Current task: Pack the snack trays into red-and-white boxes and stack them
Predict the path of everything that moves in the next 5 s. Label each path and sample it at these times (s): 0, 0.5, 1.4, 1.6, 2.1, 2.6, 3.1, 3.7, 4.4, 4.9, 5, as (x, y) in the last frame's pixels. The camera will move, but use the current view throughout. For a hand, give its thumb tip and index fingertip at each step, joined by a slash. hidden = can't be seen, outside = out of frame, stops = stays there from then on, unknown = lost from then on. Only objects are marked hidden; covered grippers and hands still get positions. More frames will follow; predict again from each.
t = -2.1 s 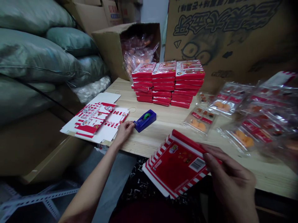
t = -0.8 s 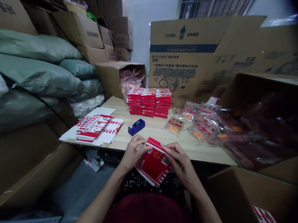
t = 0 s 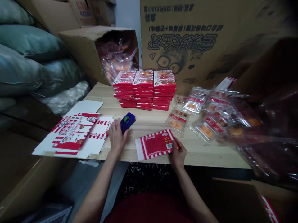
red-and-white snack box: (156, 145) (157, 143) (161, 141) (161, 141) (157, 142) (158, 144) (158, 145) (157, 149) (154, 145) (160, 140) (159, 141)
clear-wrapped snack tray: (177, 120) (177, 120) (190, 122) (162, 138) (114, 150) (126, 154) (130, 153) (134, 151) (140, 141) (158, 137) (158, 138)
left hand: (129, 130)/(121, 120) (149, 142)/(153, 133) (158, 129)/(147, 114) (152, 137)/(152, 133) (112, 154)/(108, 152) (122, 155)/(122, 154) unknown
right hand: (174, 141)/(173, 137) (174, 140)/(176, 136) (205, 132)/(203, 132) (181, 143)/(178, 142) (155, 156)/(145, 133) (153, 155)/(145, 132) (153, 157)/(146, 133) (152, 160)/(144, 136) (148, 155)/(147, 132) (153, 147)/(178, 132) (161, 143)/(173, 130)

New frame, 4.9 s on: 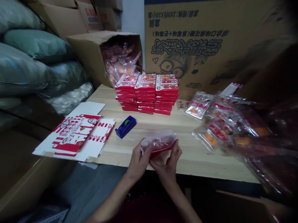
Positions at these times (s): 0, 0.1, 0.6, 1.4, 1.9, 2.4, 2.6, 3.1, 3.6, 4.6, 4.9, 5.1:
red-and-white snack box: (160, 147) (159, 148) (158, 148) (156, 145) (158, 147) (152, 188) (151, 192) stops
left hand: (154, 145)/(153, 134) (153, 144)/(156, 138) (149, 145)/(154, 141) (145, 140)/(151, 138) (148, 140)/(152, 135) (147, 158)/(149, 153) (145, 164)/(147, 157) (143, 163)/(149, 162) (147, 166)/(152, 164) (148, 164)/(153, 161) (145, 169)/(153, 162) (145, 170)/(152, 161)
right hand: (153, 154)/(180, 139) (161, 151)/(174, 136) (170, 145)/(168, 146) (171, 139)/(166, 140) (169, 145)/(165, 141) (164, 162)/(163, 158) (163, 167)/(164, 162) (167, 167)/(161, 166) (162, 169)/(158, 166) (158, 162)/(153, 161) (161, 170)/(153, 163) (162, 168)/(155, 161)

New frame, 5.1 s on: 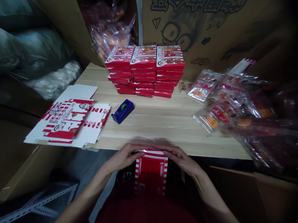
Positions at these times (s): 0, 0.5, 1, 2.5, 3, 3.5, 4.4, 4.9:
red-and-white snack box: (151, 173) (149, 170) (150, 174) (162, 132) (159, 129) (165, 129) (144, 51) (116, 53)
left hand: (145, 154)/(152, 146) (151, 150)/(157, 144) (152, 157)/(159, 149) (114, 114)/(113, 117) (116, 121)/(118, 121) (166, 124)/(149, 110) (87, 127)/(73, 123) (75, 130)/(75, 126)
right hand: (162, 152)/(155, 146) (160, 148)/(156, 145) (160, 156)/(157, 149) (171, 134)/(165, 127) (169, 131)/(164, 126) (169, 130)/(171, 119) (154, 57)/(140, 30) (115, 56)/(108, 58)

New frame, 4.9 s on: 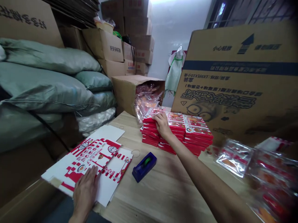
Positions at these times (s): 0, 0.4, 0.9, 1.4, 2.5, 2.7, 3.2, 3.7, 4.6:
red-and-white snack box: (95, 162) (97, 152) outside outside outside outside outside outside outside
left hand: (96, 176)/(96, 169) (83, 179)/(85, 172) (167, 214)/(167, 194) outside outside outside (176, 221)/(173, 204) outside/(174, 218) outside/(179, 207)
right hand: (156, 120)/(151, 120) (158, 144)/(156, 136) outside outside outside outside outside outside outside/(198, 218)

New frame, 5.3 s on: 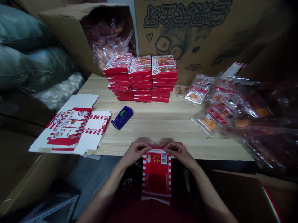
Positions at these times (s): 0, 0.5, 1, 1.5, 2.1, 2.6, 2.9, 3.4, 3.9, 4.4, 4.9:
red-and-white snack box: (157, 174) (156, 170) (156, 173) (156, 173) (158, 169) (155, 143) (150, 136) (152, 137) (154, 141) (148, 136) (151, 135)
clear-wrapped snack tray: (214, 118) (214, 118) (214, 118) (214, 118) (214, 118) (214, 118) (214, 118) (214, 118) (214, 118) (219, 114) (212, 119)
left hand: (152, 149)/(154, 149) (154, 143)/(157, 143) (150, 152)/(158, 146) (131, 132)/(133, 127) (118, 119)/(117, 122) unknown
right hand: (165, 150)/(162, 149) (162, 144)/(158, 142) (165, 150)/(159, 146) (160, 151)/(159, 150) (165, 149)/(164, 147) (173, 130)/(172, 126) (162, 133)/(158, 129) (158, 140)/(151, 131) (171, 130)/(167, 123) (201, 125)/(210, 121) (210, 118)/(212, 114)

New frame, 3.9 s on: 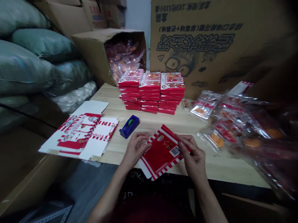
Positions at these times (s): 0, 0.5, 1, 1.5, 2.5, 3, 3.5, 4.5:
red-and-white snack box: (161, 153) (153, 146) (156, 146) (157, 145) (157, 149) (159, 150) (159, 151) (160, 158)
clear-wrapped snack tray: (221, 134) (225, 131) (218, 135) (172, 169) (119, 164) (118, 161) (118, 158) (126, 156)
left hand: (150, 144)/(150, 140) (151, 136)/(151, 134) (152, 136)/(151, 128) (155, 155)/(158, 147) (115, 169)/(116, 171) unknown
right hand: (178, 143)/(174, 135) (208, 140)/(217, 137) (217, 134)/(219, 129) unknown

